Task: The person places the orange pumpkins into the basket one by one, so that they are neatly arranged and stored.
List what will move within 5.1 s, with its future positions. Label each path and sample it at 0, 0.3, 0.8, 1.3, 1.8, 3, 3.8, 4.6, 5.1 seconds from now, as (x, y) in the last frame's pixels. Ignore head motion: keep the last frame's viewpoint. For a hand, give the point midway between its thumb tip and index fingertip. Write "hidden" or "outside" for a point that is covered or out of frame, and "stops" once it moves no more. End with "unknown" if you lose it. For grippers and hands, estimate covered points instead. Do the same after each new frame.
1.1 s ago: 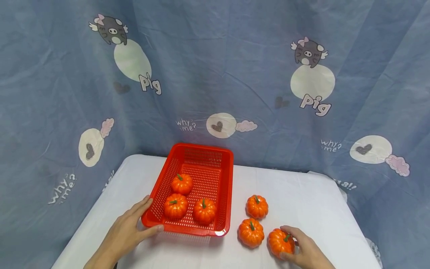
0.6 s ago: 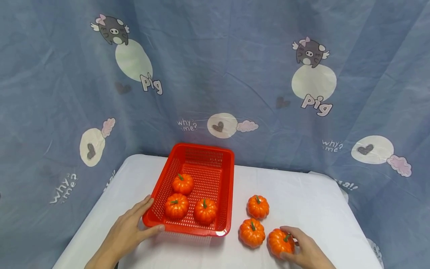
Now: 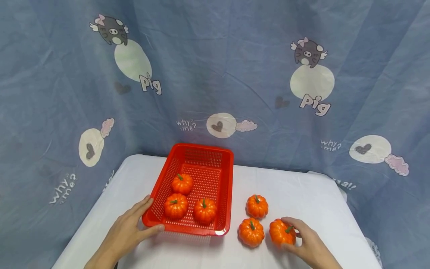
small orange pumpkin: (282, 233) (278, 223) (275, 205) (264, 194) (251, 185) (225, 178) (218, 179) (213, 186) (213, 188)
right hand: (273, 232) (269, 221) (266, 204) (257, 195) (244, 186) (216, 179) (208, 178) (203, 185) (202, 187)

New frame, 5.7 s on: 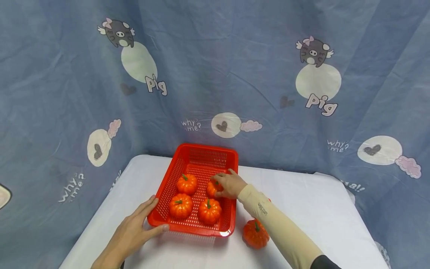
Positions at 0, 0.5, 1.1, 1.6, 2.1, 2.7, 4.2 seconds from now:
right hand: (206, 187) (206, 187) (206, 182) (213, 177) (232, 176) (251, 183) (254, 205)

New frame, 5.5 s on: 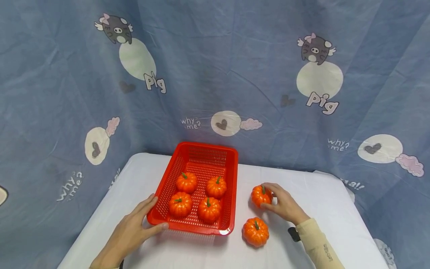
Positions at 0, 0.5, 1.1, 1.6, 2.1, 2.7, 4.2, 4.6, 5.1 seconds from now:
small orange pumpkin: (262, 197) (261, 188) (254, 172) (242, 168) (227, 163) (210, 156) (190, 158) (188, 161) (189, 163)
right hand: (254, 195) (253, 186) (246, 172) (234, 168) (219, 162) (202, 156) (183, 157) (182, 160) (182, 161)

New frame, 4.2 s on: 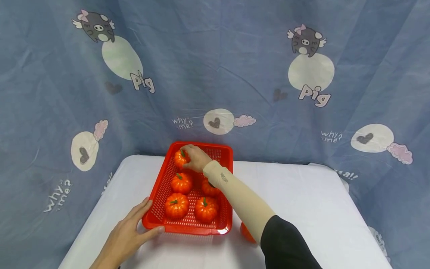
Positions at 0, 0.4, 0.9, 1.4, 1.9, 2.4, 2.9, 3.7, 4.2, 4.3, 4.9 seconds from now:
small orange pumpkin: (183, 158) (182, 162) (182, 164) (184, 165) stops
right hand: (176, 157) (175, 160) (176, 161) (177, 160) (177, 160) (176, 159) (177, 158) (187, 170) (199, 181) (202, 183) (225, 196)

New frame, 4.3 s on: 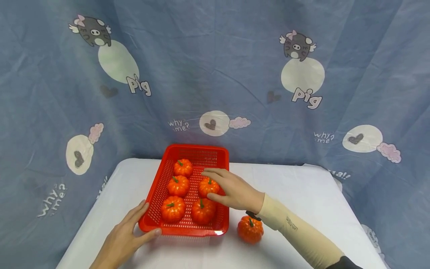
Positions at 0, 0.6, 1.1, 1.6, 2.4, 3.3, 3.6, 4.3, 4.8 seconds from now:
small orange pumpkin: (250, 229) (250, 229) (250, 229) (250, 229) (249, 226) (251, 220) (251, 213) (250, 197) (243, 179)
right hand: (198, 184) (221, 196) (239, 202) (243, 219) (241, 229) (244, 223) (245, 217) (246, 200) (238, 182)

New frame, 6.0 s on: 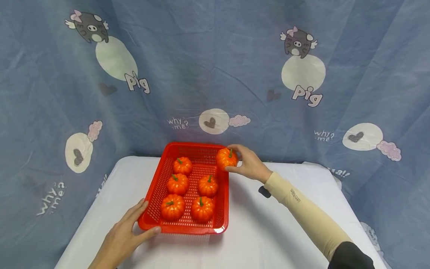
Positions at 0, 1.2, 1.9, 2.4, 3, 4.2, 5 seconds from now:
small orange pumpkin: (227, 159) (214, 156) (211, 162) (210, 165) (209, 167) stops
right hand: (220, 158) (205, 157) (201, 162) (200, 166) (199, 168) (201, 160) (240, 168)

